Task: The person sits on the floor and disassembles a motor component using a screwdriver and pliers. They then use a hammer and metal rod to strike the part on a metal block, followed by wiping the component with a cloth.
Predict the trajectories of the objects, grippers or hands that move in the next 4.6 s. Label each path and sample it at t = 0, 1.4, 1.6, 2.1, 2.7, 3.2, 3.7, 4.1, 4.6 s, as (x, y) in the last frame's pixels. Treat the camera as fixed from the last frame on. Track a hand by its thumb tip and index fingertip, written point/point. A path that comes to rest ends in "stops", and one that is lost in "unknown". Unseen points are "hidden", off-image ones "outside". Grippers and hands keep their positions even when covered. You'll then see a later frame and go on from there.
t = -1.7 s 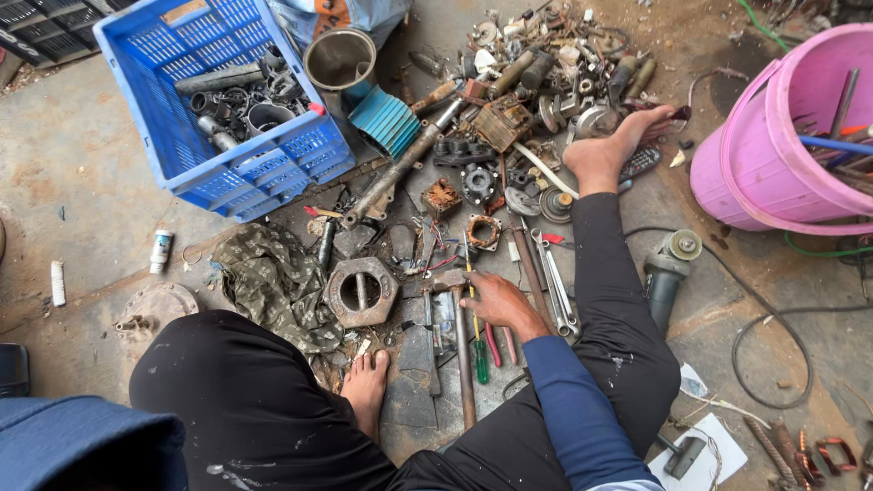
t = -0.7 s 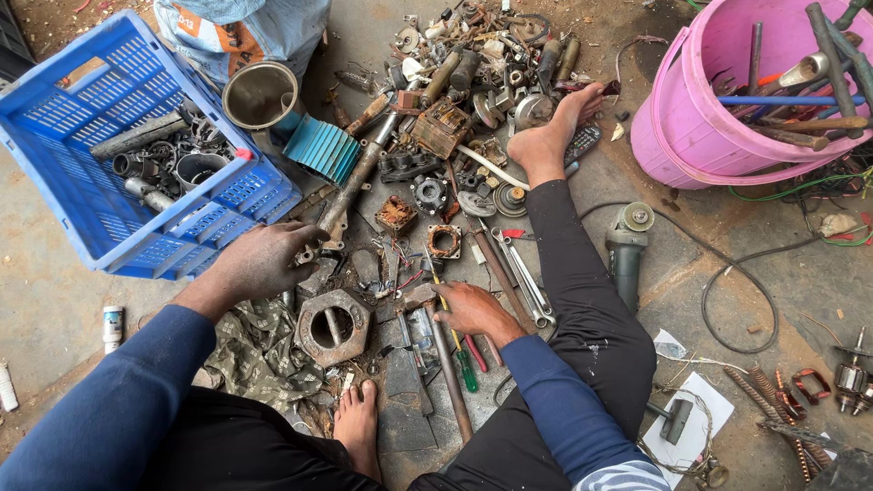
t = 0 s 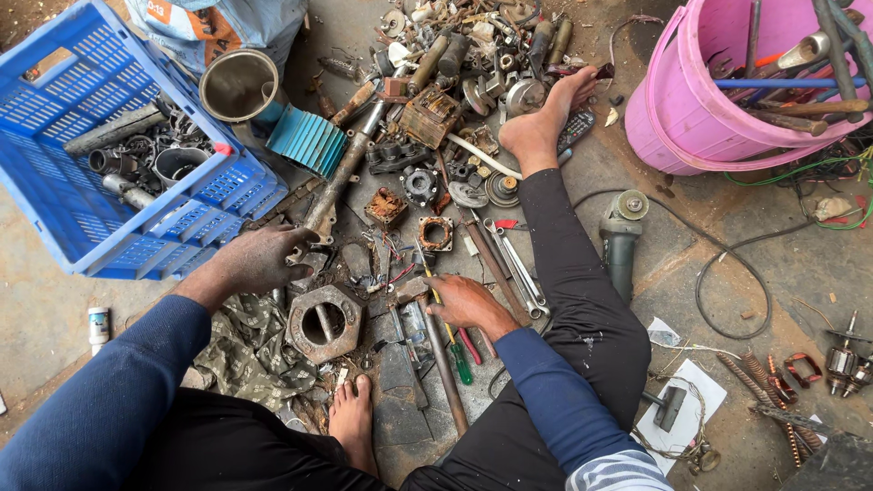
round metal motor component: (503, 190) (504, 197) (482, 204) (394, 287) (374, 249) (383, 261) (389, 266) (392, 261) (381, 266)
left hand: (312, 274)/(314, 239) (302, 272)/(303, 238) (307, 276)/(309, 238) (385, 306)/(373, 274) (364, 249)/(356, 245) (373, 262)/(368, 249) (381, 269)/(374, 254) (383, 279)/(374, 239) (390, 306)/(384, 230)
right hand: (429, 313)/(427, 280) (505, 209)/(512, 194) (492, 207)/(494, 189) (413, 281)/(400, 259) (427, 269)/(423, 254) (429, 271)/(417, 252) (420, 284)/(422, 251) (422, 282)/(422, 246) (430, 311)/(419, 276)

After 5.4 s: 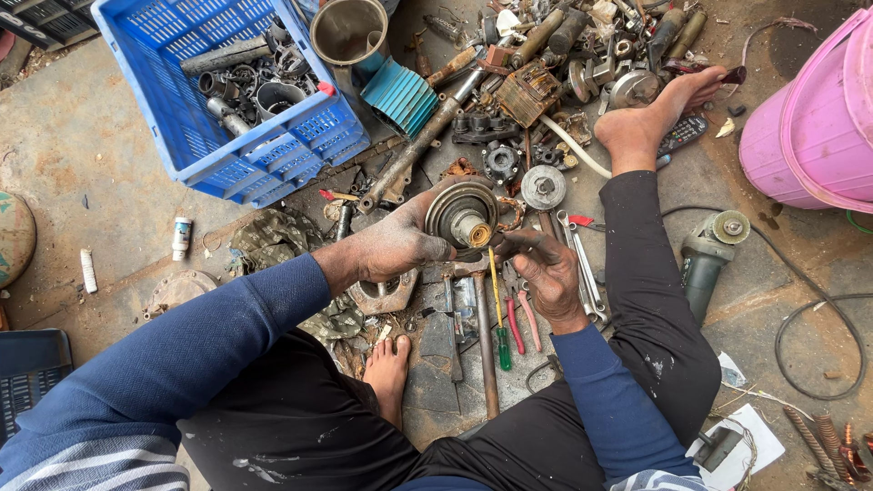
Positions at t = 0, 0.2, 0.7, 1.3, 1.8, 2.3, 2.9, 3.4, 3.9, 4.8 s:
round metal motor component: (462, 217) (462, 218) (463, 219) (462, 219) (420, 187) (404, 166) (384, 181) (373, 183) (365, 179) (366, 178)
yellow screwdriver with green handle: (496, 303) (496, 303) (496, 303) (496, 303) (496, 303) (534, 254) (303, 481) outside outside outside
left hand: (451, 257)/(479, 184) (449, 259)/(479, 185) (451, 262)/(485, 177) (441, 250)/(472, 177) (409, 143)/(445, 184) (425, 206)/(434, 158) (413, 250)/(423, 143) (414, 249)/(414, 147) (399, 239)/(404, 143) (412, 221)/(411, 155)
right hand: (516, 261)/(508, 237) (516, 259)/(508, 237) (516, 259)/(506, 237) (518, 250)/(511, 229) (499, 288)/(517, 288) (532, 250)/(528, 249) (573, 344)/(545, 296) (591, 370)/(551, 299) (569, 369)/(525, 305) (534, 362)/(496, 302)

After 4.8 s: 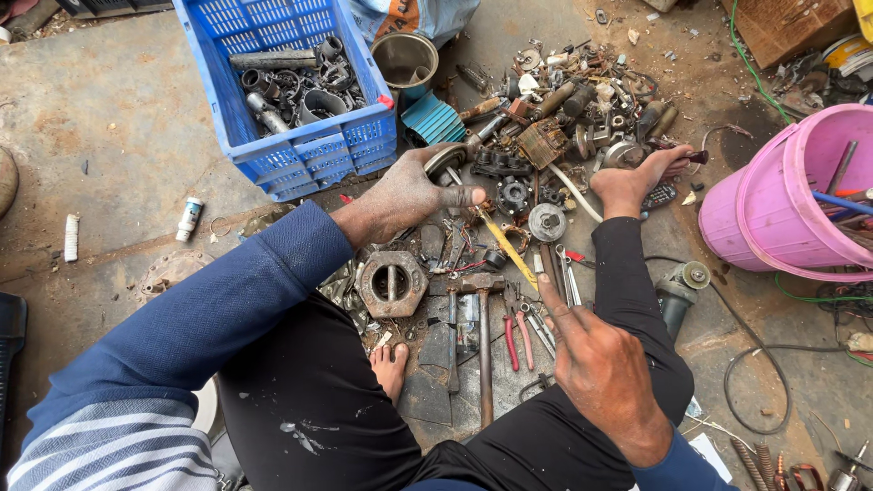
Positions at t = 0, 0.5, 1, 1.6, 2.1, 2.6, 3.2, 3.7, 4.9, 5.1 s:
round metal motor component: (446, 164) (448, 176) (441, 171) (464, 191) (513, 163) (558, 155) (547, 171) (547, 173) (534, 192) (533, 188)
yellow screwdriver with green handle: (518, 262) (535, 263) (507, 266) (565, 306) (574, 285) (611, 293) (634, 317) (664, 323) (640, 316) (619, 314)
left hand: (487, 200)/(477, 156) (486, 214)/(474, 156) (473, 208)/(466, 165) (477, 204)/(476, 185) (519, 141)/(529, 146) (530, 122)/(572, 107) (511, 130)/(577, 126) (506, 143)/(563, 128) (525, 166)/(559, 158) (522, 163)/(552, 155)
right hand: (563, 333)/(543, 275) (593, 330)/(565, 271) (537, 332)/(526, 277) (561, 345)/(548, 317) (565, 367)/(576, 322) (606, 383)/(619, 341) (649, 400)/(658, 364) (679, 410)/(691, 372) (656, 408)/(671, 374) (624, 403)/(637, 371)

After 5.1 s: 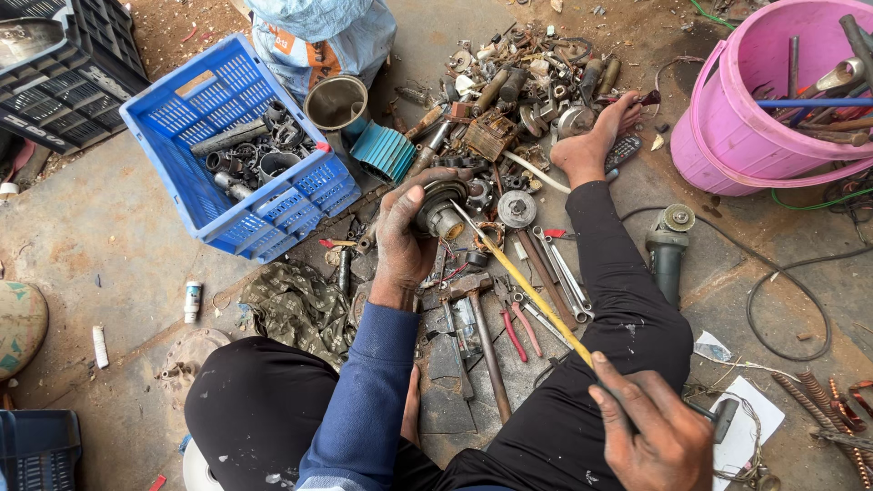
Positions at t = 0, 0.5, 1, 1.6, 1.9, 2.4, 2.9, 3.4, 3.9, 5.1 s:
round metal motor component: (441, 210) (444, 217) (444, 207) (432, 201) (436, 208) (415, 226) (426, 227) (421, 255) (418, 262) (367, 254)
yellow screwdriver with green handle: (546, 308) (522, 336) (505, 326) (500, 315) (528, 304) (509, 304) (506, 305) (509, 309) (501, 314) (492, 340)
left hand: (416, 193)/(451, 173) (430, 198)/(462, 182) (425, 188)/(453, 171) (403, 180)/(430, 159) (414, 188)/(443, 168) (392, 208)/(407, 188) (406, 227)/(411, 188) (388, 260)/(396, 216) (395, 276)/(390, 228) (344, 269)/(346, 228)
right hand: (598, 390)/(598, 354) (557, 401)/(546, 366) (522, 401)/(523, 361) (510, 386)/(513, 346) (556, 368)/(552, 325) (554, 356)/(535, 361) (531, 359)/(523, 349) (544, 352)/(537, 338) (526, 358)/(514, 345) (532, 386)/(533, 364)

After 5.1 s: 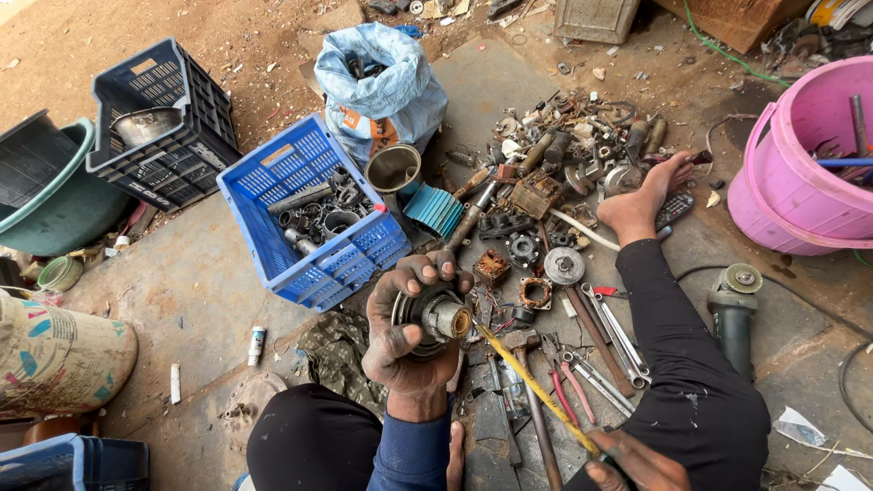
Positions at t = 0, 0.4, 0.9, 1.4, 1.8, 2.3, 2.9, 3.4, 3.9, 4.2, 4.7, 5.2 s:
round metal motor component: (434, 318) (432, 334) (430, 316) (428, 305) (421, 290) (453, 293) (480, 311) (457, 322) (422, 320) (421, 338) (402, 303) (453, 325)
yellow screwdriver with green handle: (550, 404) (541, 400) (512, 394) (488, 367) (495, 363) (560, 342) (556, 367) (559, 374) (536, 374) (544, 383) (522, 328) (440, 240)
left hand: (413, 331)/(417, 292) (405, 346)/(402, 309) (412, 329)/(399, 297) (409, 320)/(391, 288) (399, 298)/(387, 261) (409, 281)/(462, 241) (441, 299)/(493, 273) (489, 348)/(486, 297) (455, 359)/(454, 290) (416, 367)/(448, 309) (424, 343)/(427, 265) (468, 360)/(472, 302)
right hand: (594, 459)/(595, 434) (578, 447)/(580, 423) (537, 441)/(535, 424) (501, 414)/(500, 412) (511, 407)/(513, 394) (611, 381)/(618, 361) (587, 406)/(579, 405) (609, 417)/(603, 405) (600, 426)/(603, 404) (621, 425)/(631, 401) (561, 400)/(544, 417) (476, 327)/(487, 309)

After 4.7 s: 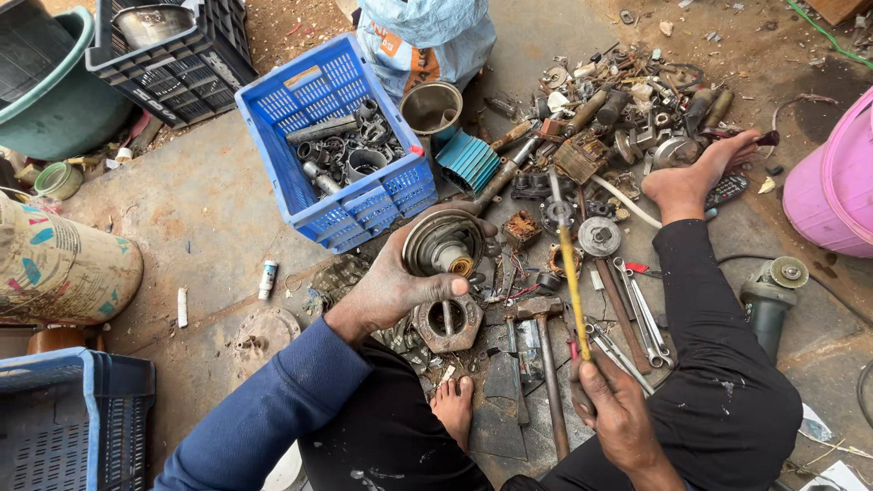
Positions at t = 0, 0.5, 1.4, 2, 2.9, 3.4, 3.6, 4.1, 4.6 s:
round metal motor component: (443, 248) (491, 277) (496, 286) (484, 273) (483, 261) (481, 256) (480, 246) (493, 253) (507, 269)
yellow screwdriver with green handle: (573, 289) (533, 186) (535, 216) (526, 194) (609, 286) (618, 294) stops
red-handled pliers: (578, 348) (578, 348) (578, 348) (578, 348) (578, 348) (583, 329) (584, 328) (589, 331) (563, 348)
left hand: (467, 294)/(472, 210) (508, 316)/(511, 255) (497, 324)/(520, 263) (493, 302)/(495, 240) (490, 274)/(479, 234) (486, 282)/(479, 225) (486, 281)/(479, 212) (519, 284)/(497, 213) (530, 302)/(510, 228)
right hand: (587, 363)/(564, 377) (517, 282)/(531, 265) (515, 306)/(513, 318) (504, 287)/(498, 293) (597, 327)/(616, 316) (566, 346)/(587, 328) (574, 342)/(585, 344) (578, 346)/(568, 320) (552, 372)/(547, 330)

